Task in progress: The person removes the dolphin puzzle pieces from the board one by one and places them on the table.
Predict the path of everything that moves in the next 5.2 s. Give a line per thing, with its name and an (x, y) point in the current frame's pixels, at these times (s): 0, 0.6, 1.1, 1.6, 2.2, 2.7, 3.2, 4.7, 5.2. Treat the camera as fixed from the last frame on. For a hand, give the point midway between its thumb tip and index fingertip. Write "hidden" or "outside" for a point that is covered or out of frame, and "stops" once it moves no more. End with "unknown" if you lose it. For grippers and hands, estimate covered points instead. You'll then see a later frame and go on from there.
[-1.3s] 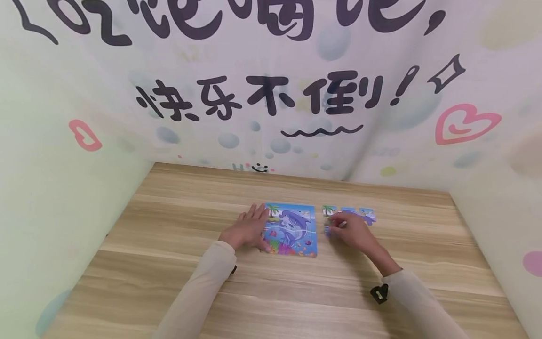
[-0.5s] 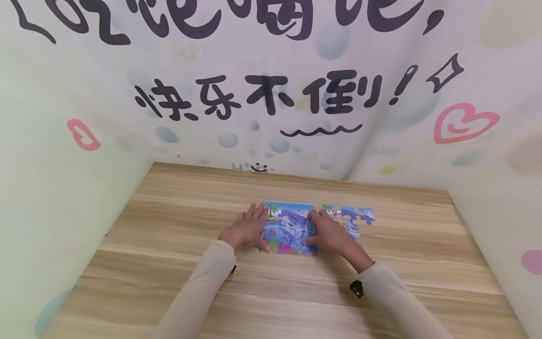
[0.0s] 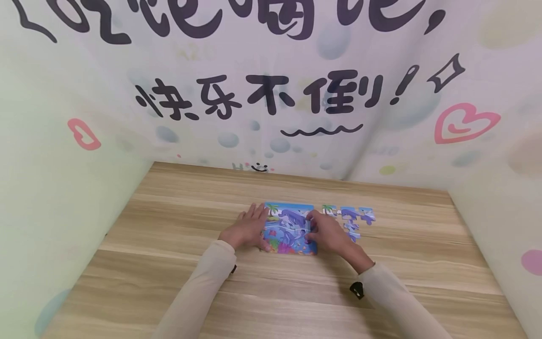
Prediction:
blue puzzle edge piece with dolphin part: (305, 227) (313, 224) (338, 223) (359, 224) (370, 230) (370, 231) hidden (371, 231) (371, 231)
right hand: (305, 228) (317, 224) (343, 222) (363, 226) (373, 233) (372, 232) (342, 226) (274, 241) (277, 235)

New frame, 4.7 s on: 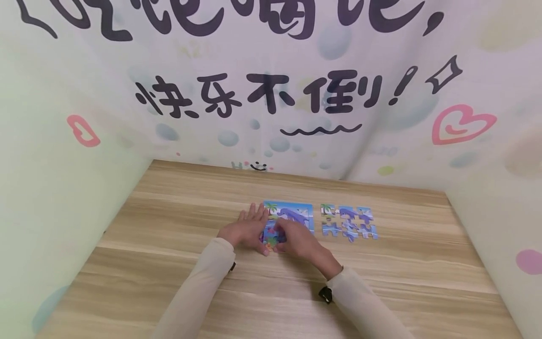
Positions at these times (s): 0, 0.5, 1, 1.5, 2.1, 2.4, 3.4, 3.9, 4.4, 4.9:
puzzle corner piece with red fish and green coral: (271, 237) (272, 236) (290, 237) (315, 243) (332, 248) (332, 248) hidden hidden hidden hidden
right hand: (273, 239) (276, 234) (295, 234) (319, 240) (336, 246) (336, 246) (306, 237) (288, 241) (290, 240) (298, 235)

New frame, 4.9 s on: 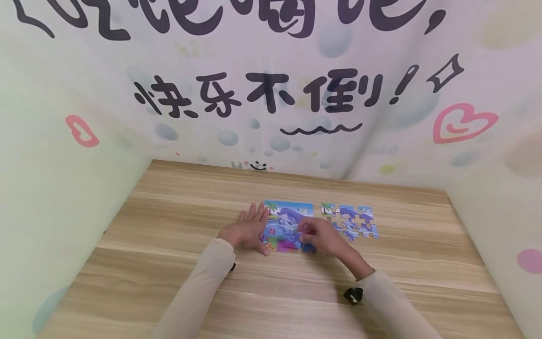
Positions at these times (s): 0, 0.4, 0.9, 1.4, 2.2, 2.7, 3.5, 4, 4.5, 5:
puzzle edge piece with purple coral: (290, 240) (311, 241) (334, 245) (349, 247) (354, 249) (354, 250) (356, 251) stops
right hand: (298, 235) (318, 235) (339, 238) (354, 241) (356, 245) (357, 247) (326, 237) (303, 239) (303, 240) (306, 236)

